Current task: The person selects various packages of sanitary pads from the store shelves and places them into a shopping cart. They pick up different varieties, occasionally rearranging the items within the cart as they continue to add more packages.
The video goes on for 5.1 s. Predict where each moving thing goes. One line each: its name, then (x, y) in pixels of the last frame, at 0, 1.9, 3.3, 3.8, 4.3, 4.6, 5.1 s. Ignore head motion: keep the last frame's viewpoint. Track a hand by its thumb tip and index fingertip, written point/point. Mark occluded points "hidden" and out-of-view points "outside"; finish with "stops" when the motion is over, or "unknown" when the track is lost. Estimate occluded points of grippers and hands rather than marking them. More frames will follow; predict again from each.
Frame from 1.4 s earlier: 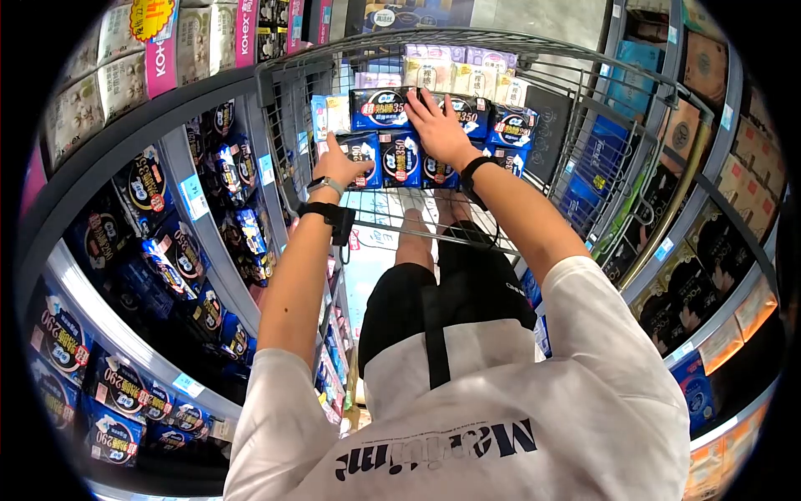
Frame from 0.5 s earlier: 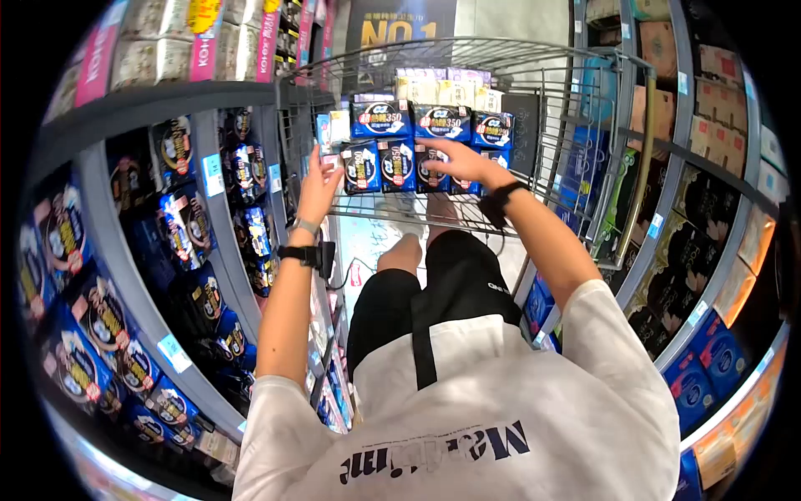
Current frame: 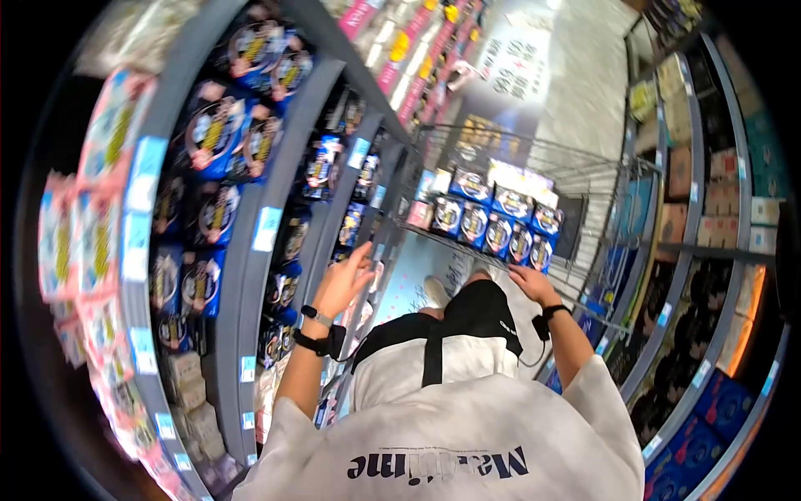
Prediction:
blue 290 pad pack: hidden (229, 129) (234, 160) (262, 195) (377, 136) (442, 96) (528, 94)
blue 290 pad pack: hidden (255, 146) hidden (256, 144) (447, 143) (552, 141) (573, 152)
left hand: (373, 270)/(368, 239) (286, 257)/(272, 239) (251, 178)/(212, 172) (268, 205)/(232, 195) (369, 166)/(359, 153) (426, 101)/(419, 100) (516, 92)/(510, 96)
right hand: (509, 271)/(510, 264) (525, 170)/(516, 169) (257, 138)/(226, 103) (278, 146)/(254, 122) (456, 140)/(447, 116) (560, 131)/(563, 122) (586, 143)/(585, 143)

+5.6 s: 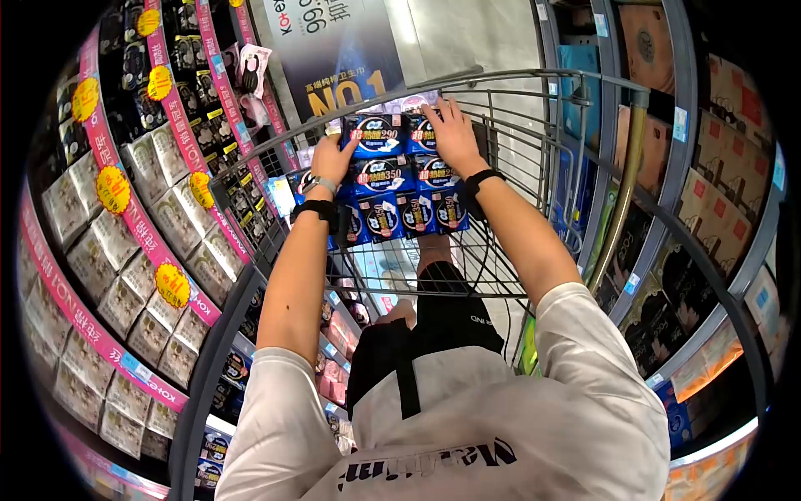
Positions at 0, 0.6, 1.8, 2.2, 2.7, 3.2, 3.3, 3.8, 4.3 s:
blue 290 pad pack: (373, 134) (373, 138) (377, 112) stops
blue 290 pad pack: (423, 133) (428, 130) (437, 106) stops
blue 290 pad pack: (209, 468) (209, 468) (209, 468) (212, 477) (266, 488) (271, 490) (272, 492) (246, 458) (298, 384)
blue 290 pad pack: (216, 447) (216, 447) (216, 447) (216, 447) (218, 452) (230, 455) (234, 463) (272, 403) (445, 222)
left hand: (359, 135)/(344, 136) (351, 158)/(333, 143) (236, 477)/(230, 482) (219, 473)/(215, 472) (271, 472)/(259, 482) (276, 471)/(264, 477) (277, 472)/(263, 478) (262, 433)/(238, 427) (297, 343)/(287, 326)
right hand: (442, 122)/(428, 102) (450, 135)/(440, 101) (250, 486)/(223, 480) (228, 470)/(195, 460) (223, 462)/(204, 475) (229, 466)/(220, 473) (235, 473)/(223, 480) (280, 413)/(255, 395) (445, 212)/(455, 186)

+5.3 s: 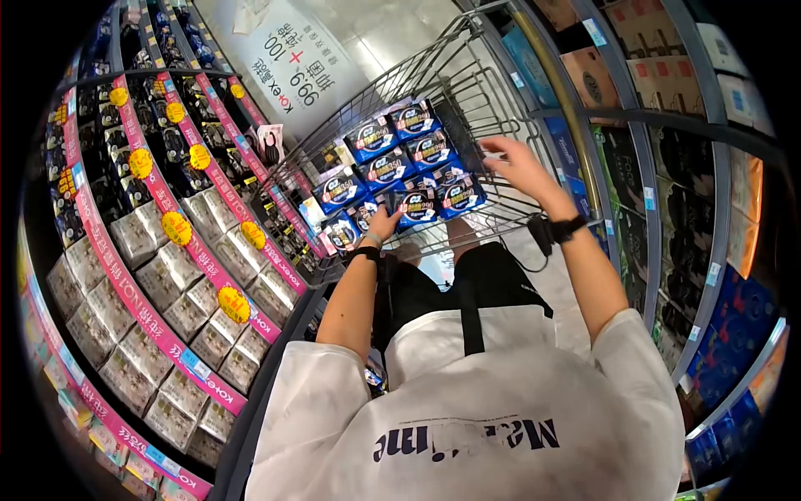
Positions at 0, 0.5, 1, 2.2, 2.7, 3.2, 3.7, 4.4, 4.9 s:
wire shopping cart: (407, 163) (413, 166) (405, 155) (385, 93) (381, 85) (367, 70) (322, 49) stops
blue 290 pad pack: (413, 205) (421, 207) (375, 85) stops
left hand: (401, 208)/(386, 203) (404, 217)/(393, 194) (349, 215)/(353, 200) (296, 394)/(292, 384) (244, 352)/(248, 355) (213, 391)/(211, 385) (207, 462)/(199, 474) (185, 438)/(184, 447) (203, 433)/(188, 445)
right hand: (489, 158)/(484, 141) (570, 138)/(573, 137) (571, 129)/(569, 129) (546, 120)/(560, 105) (537, 159)/(555, 144) (520, 122)/(533, 81) (185, 381)/(160, 374) (190, 427)/(159, 411) (188, 428)/(164, 429)

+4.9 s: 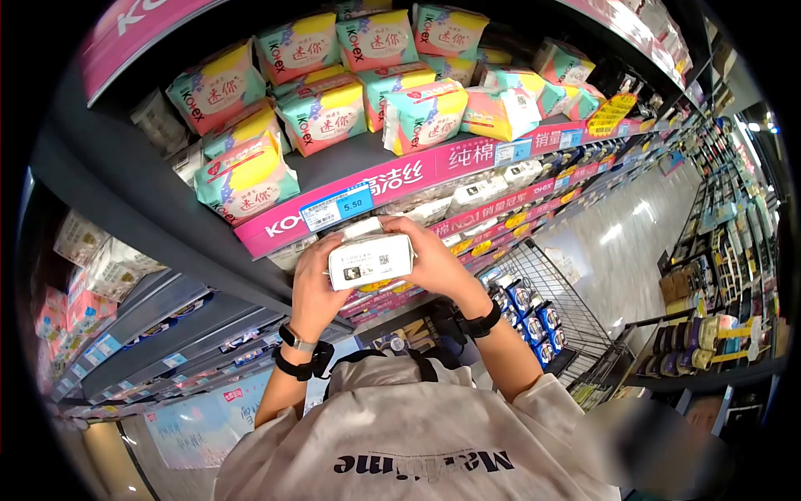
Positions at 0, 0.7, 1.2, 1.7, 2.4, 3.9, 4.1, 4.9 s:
small white pad pack: (370, 261) (373, 271) (494, 303) (558, 299) (557, 330) hidden hidden hidden
small white pad pack: (363, 230) (500, 284) (578, 321) (555, 350) (570, 351) hidden hidden hidden
left hand: (358, 272)/(336, 236) (358, 288)/(346, 268) (472, 321)/(473, 293) (536, 311)/(538, 287) (551, 329)/(548, 317) (485, 263)/(491, 258) (436, 255)/(438, 238) (410, 222)/(386, 203)
right hand: (386, 264)/(386, 223) (495, 305)/(507, 276) (584, 326)/(585, 327) (560, 352)/(555, 354) (578, 360)/(579, 356) (538, 306)/(540, 300) (528, 253)/(526, 242) (453, 206)/(461, 177)

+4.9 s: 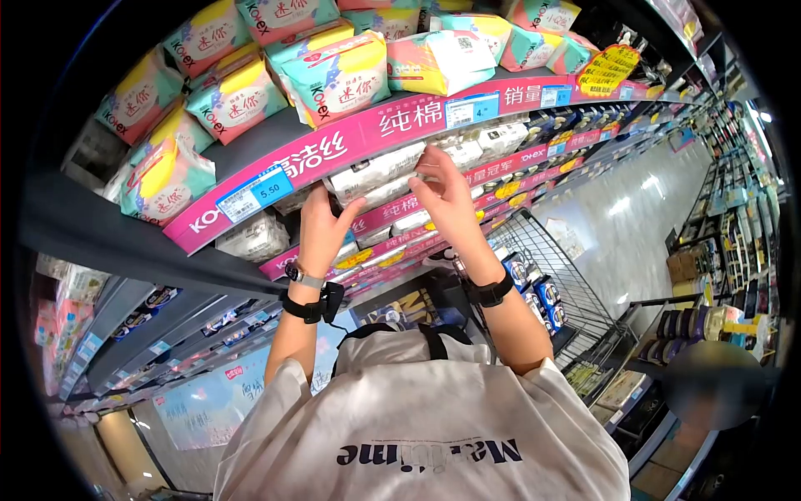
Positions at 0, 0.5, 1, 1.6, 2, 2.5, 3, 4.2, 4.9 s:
white Kotex pad pack: (373, 173) (373, 209) (397, 255) (503, 303) (498, 308) stops
white Kotex pad pack: (386, 192) (369, 178) (474, 245) (552, 312) (529, 300) (513, 290) (515, 299) stops
white Kotex pad pack: (461, 150) (461, 150) (461, 150) hidden hidden hidden hidden (458, 149) (388, 206)
left hand: (363, 198)/(338, 178) (348, 215)/(330, 186) (406, 260)/(405, 239) (515, 285)/(512, 281) (504, 296)/(507, 284) (500, 283)/(501, 278) (482, 259)/(489, 250) (459, 144)/(428, 121) (369, 223)/(360, 191)
right hand: (409, 178)/(421, 144) (391, 216)/(394, 170) (494, 261)/(501, 227) (562, 312)/(563, 317) (542, 300)/(539, 304) (530, 295)/(534, 288) (535, 295)/(533, 289) (461, 171)/(478, 135) (469, 171)/(463, 146)

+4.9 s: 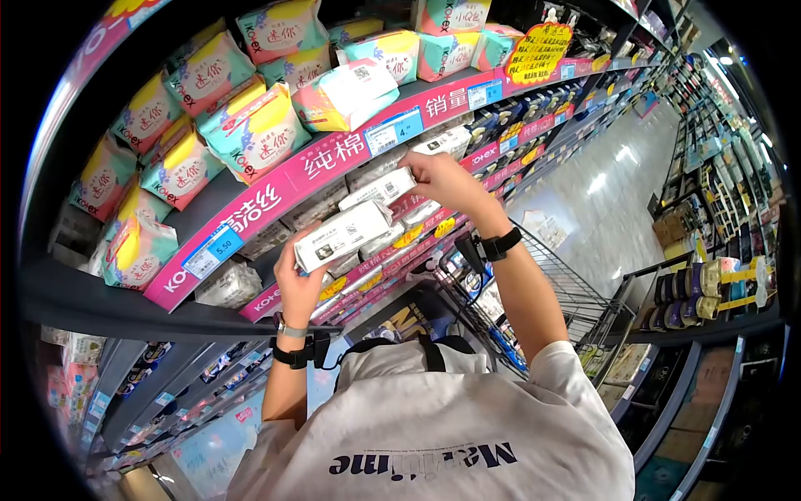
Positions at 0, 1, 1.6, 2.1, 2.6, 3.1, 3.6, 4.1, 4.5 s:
white Kotex pad pack: (342, 237) (522, 261) (529, 296) (532, 297) (532, 296) hidden hidden hidden hidden
white Kotex pad pack: (379, 190) (574, 295) (550, 315) (553, 315) (553, 314) hidden hidden hidden hidden
white Kotex pad pack: (444, 144) (444, 144) (444, 144) (444, 144) (444, 144) (444, 144) (442, 150) (436, 165) (494, 221)
white Kotex pad pack: hidden hidden hidden hidden hidden hidden (455, 129) (548, 192) (566, 280)
left hand: (327, 256)/(312, 228) (518, 258)/(513, 247) (530, 287)/(523, 285) (524, 293)/(526, 280) (527, 263)/(533, 259) (442, 182)/(446, 167) (432, 171)/(416, 141) (417, 182)/(409, 165) (473, 222)/(469, 201)
right hand: (413, 188)/(403, 164) (584, 305)/(584, 303) (561, 318)/(562, 315) (545, 323)/(553, 309) (543, 320)/(544, 316) (519, 186)/(519, 176) (459, 115)/(459, 97) (562, 194)/(561, 184) (579, 278)/(577, 277)

